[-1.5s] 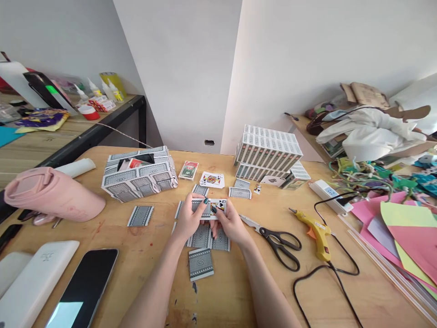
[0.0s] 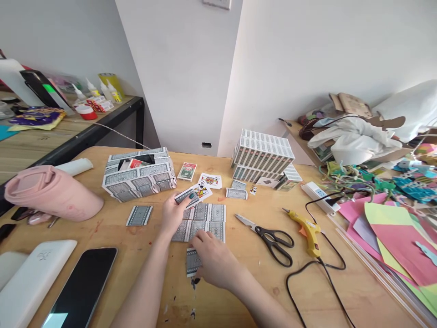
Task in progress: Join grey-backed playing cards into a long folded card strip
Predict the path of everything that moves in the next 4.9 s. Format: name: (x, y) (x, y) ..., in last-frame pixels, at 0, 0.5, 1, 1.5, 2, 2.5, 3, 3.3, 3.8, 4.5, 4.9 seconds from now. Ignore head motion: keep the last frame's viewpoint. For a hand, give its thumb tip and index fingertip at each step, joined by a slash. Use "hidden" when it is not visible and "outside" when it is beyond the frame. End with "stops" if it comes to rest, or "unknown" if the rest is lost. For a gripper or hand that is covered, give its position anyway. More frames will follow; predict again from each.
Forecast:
grey-backed card strip: (193, 195) (190, 195) (192, 196) (191, 194) (200, 203) (200, 205) (200, 206) (201, 206) (202, 208) (205, 209) (210, 207)
folded grey-backed card: (194, 262) (220, 199) (218, 200) (218, 202) (219, 205) (220, 207) (220, 208) (220, 208) (219, 209) (216, 210) (219, 207)
left hand: (193, 197)/(189, 197) (188, 193)/(182, 188) (180, 190)/(186, 192) (187, 191)/(185, 189) (196, 196)/(193, 197) (196, 197)/(193, 199) (197, 199)/(195, 200) (198, 200)/(195, 200) (199, 200)/(195, 200) (206, 202)/(203, 204) (197, 197)/(204, 199)
right hand: (197, 279)/(192, 251) (216, 201)/(220, 197) (219, 203)/(227, 196) (219, 203)/(221, 195) (218, 202)/(221, 195) (211, 210)/(214, 198) (212, 210)/(214, 200) (213, 211)/(214, 201) (211, 211)/(213, 200) (210, 211)/(210, 202) (218, 207)/(220, 191)

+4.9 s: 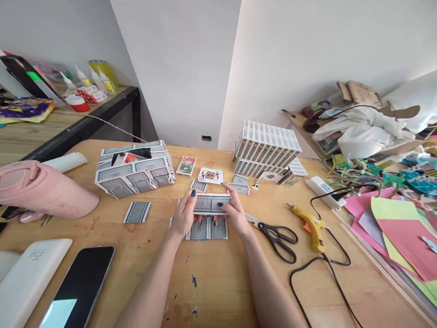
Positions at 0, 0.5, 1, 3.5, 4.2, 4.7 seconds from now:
grey-backed card strip: (210, 204) (209, 197) (210, 206) (208, 220) stops
folded grey-backed card strip: (137, 212) (137, 212) (137, 212) (191, 200) (191, 193) (189, 202)
face playing card: (210, 175) (210, 175) (210, 175) (212, 175) (214, 164) (217, 195)
left hand: (196, 194)/(204, 195) (196, 197)/(202, 186) (200, 196)/(198, 186) (198, 203)/(195, 201) (192, 196)/(194, 192) (191, 195)/(187, 184)
right hand: (219, 204)/(221, 187) (225, 202)/(219, 196) (221, 200)/(224, 187) (221, 176)/(224, 176) (224, 164)/(228, 167) (225, 194)/(227, 188)

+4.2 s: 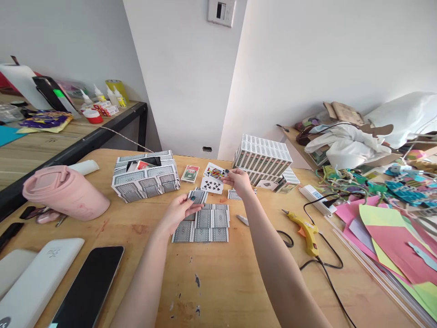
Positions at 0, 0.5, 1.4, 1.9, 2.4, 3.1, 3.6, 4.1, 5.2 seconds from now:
folded grey-backed card strip: (197, 197) (194, 205) (195, 205) (195, 206) (199, 208) (203, 211) (204, 211) (194, 202) (178, 192)
face playing card: (216, 172) (219, 199) (214, 199) (211, 206) (214, 210) (213, 212) (212, 213) (204, 199) (188, 188)
left hand: (197, 199)/(198, 197) (196, 199)/(192, 189) (199, 197)/(195, 193) (196, 195)/(190, 194) (202, 200)/(201, 198) (209, 204)/(208, 204) (210, 200)/(209, 204) (194, 196)/(190, 190) (172, 190)/(172, 188)
right hand: (226, 172)/(229, 174) (226, 198)/(228, 193) (222, 197)/(221, 195) (219, 206)/(217, 208) (222, 209)/(220, 212) (216, 210)/(214, 210) (212, 206)/(212, 206) (216, 201)/(214, 196) (203, 201)/(205, 180)

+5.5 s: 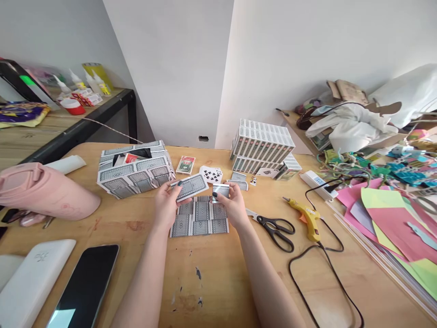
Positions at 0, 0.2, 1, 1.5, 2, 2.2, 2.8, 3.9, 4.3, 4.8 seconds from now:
folded grey-backed card strip: (186, 189) (190, 191) (200, 197) (206, 199) (208, 199) stops
left hand: (183, 186)/(179, 182) (193, 189)/(186, 179) (197, 197)/(197, 189) (200, 200)/(205, 190) (205, 198)/(203, 182) (207, 197)/(204, 186) (207, 199)/(204, 194) (205, 198)/(201, 196) (203, 199)/(201, 196) (205, 197)/(200, 184)
right hand: (217, 194)/(225, 186) (222, 194)/(229, 189) (222, 193)/(225, 182) (217, 197)/(216, 187) (215, 197)/(216, 185) (215, 195)/(218, 191) (215, 199)/(219, 195) (215, 199)/(218, 195) (214, 199)/(217, 197) (213, 200)/(217, 190)

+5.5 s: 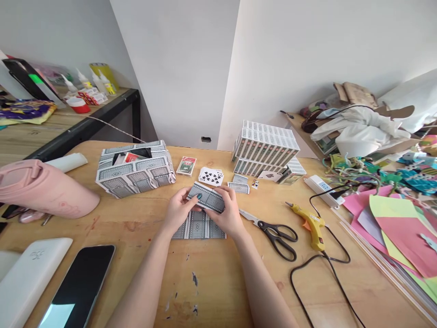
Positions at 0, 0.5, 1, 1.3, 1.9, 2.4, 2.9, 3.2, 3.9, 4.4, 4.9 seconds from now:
folded grey-backed card strip: (206, 198) (204, 203) (205, 203) (206, 202) (206, 202) (206, 201) (211, 202) (210, 198) (194, 193) (195, 191) (196, 190)
left hand: (201, 196)/(198, 189) (201, 196)/(199, 199) (203, 197)/(201, 201) (203, 196)/(201, 200) (201, 194)/(200, 200) (206, 203)/(201, 194) (206, 201)/(203, 195) (202, 196)/(199, 189) (182, 192)/(180, 184) (184, 201)/(193, 189) (186, 202)/(194, 190)
right hand: (209, 209)/(213, 190) (203, 212)/(208, 196) (203, 213)/(209, 197) (203, 213)/(210, 197) (204, 212)/(210, 195) (208, 208)/(209, 194) (217, 199)/(217, 195) (220, 195)/(225, 184) (201, 221)/(209, 199) (204, 218)/(211, 204) (235, 195)/(230, 187)

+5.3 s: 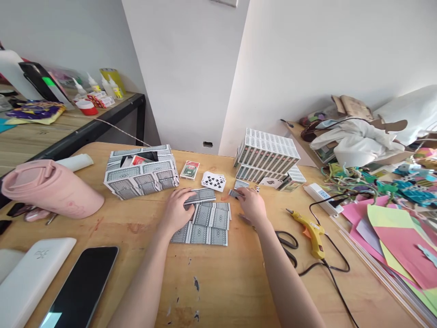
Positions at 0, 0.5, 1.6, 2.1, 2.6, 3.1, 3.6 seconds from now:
folded grey-backed card strip: (200, 196) (202, 196) (190, 190) (184, 189) (191, 194) stops
spades playing card: (214, 181) (214, 181) (213, 179) (224, 176) (225, 184) (223, 188) (223, 194)
cut grey-backed card piece: (236, 194) (244, 194) (236, 203) (236, 203) hidden hidden hidden
left hand: (191, 204)/(198, 194) (194, 203)/(197, 197) (180, 187)/(180, 186) (170, 185)/(172, 186) (189, 197)/(184, 187) stops
right hand: (242, 197)/(236, 192) (241, 196)/(244, 189) (219, 183)/(222, 185) (231, 180)/(233, 184) (233, 185)/(237, 189) (229, 188)/(235, 191) (229, 195)/(229, 195)

